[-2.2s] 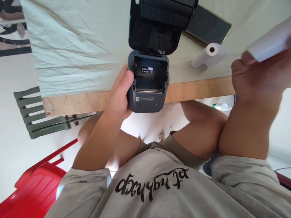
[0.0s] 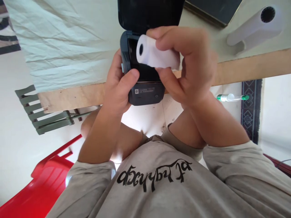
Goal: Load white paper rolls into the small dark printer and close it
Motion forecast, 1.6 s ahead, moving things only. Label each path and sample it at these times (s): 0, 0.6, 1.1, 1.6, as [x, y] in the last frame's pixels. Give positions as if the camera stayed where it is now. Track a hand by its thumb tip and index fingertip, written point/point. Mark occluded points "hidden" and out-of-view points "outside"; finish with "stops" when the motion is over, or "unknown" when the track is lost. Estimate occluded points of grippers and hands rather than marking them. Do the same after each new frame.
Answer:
small dark label printer: [143, 71] [143, 64] [146, 66] [146, 68]
white paper roll with narrow core: [157, 53] [149, 67] [150, 75] [151, 92]
left hand: [137, 67]/[138, 49] [132, 63]/[140, 51] [151, 87]/[134, 38] [142, 88]/[130, 42]
right hand: [161, 67]/[149, 49] [161, 73]/[155, 72] [184, 45]/[186, 15] [160, 72]/[153, 31]

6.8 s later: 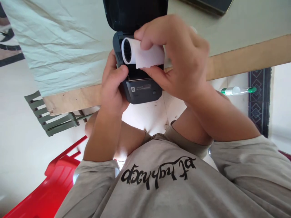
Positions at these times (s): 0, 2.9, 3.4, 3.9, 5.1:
small dark label printer: [138, 70] [136, 60] [128, 57] [135, 58] [133, 59]
white paper roll with wide black core: [143, 53] [140, 86] [133, 87] [137, 64] hidden
left hand: [124, 63]/[130, 49] [103, 50]/[136, 49] [90, 42]/[131, 42] [111, 50]/[133, 46] [109, 48]/[135, 46]
right hand: [152, 56]/[141, 50] [149, 79]/[156, 23] [140, 74]/[156, 8] outside/[160, 24] unknown

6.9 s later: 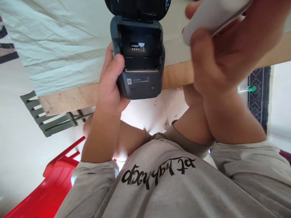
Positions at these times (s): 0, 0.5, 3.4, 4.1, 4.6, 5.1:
small dark label printer: [137, 60] [137, 65] [142, 64] [139, 52] [131, 50] [135, 52]
white paper roll with narrow core: [214, 17] [145, 39] [144, 80] [144, 82] [138, 84] [138, 79]
right hand: [206, 23]/outside [155, 50]/[150, 43] [148, 65]/[143, 33] [156, 64]/[149, 13] [145, 61]/[138, 9] [151, 58]/outside

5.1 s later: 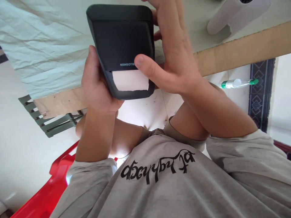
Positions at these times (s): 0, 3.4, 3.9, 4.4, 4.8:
small dark label printer: [125, 51] [127, 56] [129, 56] [129, 66] [126, 55]
white paper roll with wide black core: [237, 15] [243, 4] outside [139, 41] [135, 58]
white paper roll with narrow core: [130, 81] [165, 42] stops
left hand: [86, 43]/[126, 37] [111, 59]/[117, 44] [112, 57]/[120, 45] [112, 59]/[116, 42] [100, 56]/[118, 43]
right hand: [141, 60]/outside [216, 27]/outside outside [144, 56]/[138, 34] [144, 70]/[142, 65]

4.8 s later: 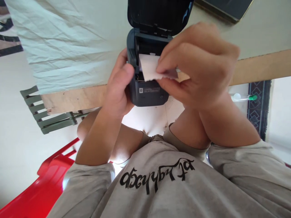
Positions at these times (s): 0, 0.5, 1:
small dark label printer: [149, 62] [153, 66] [154, 67]
white paper roll with wide black core: [152, 65] [154, 76] [156, 95]
left hand: [128, 62]/[141, 51] [150, 87]/[142, 52] [147, 83]/[142, 51]

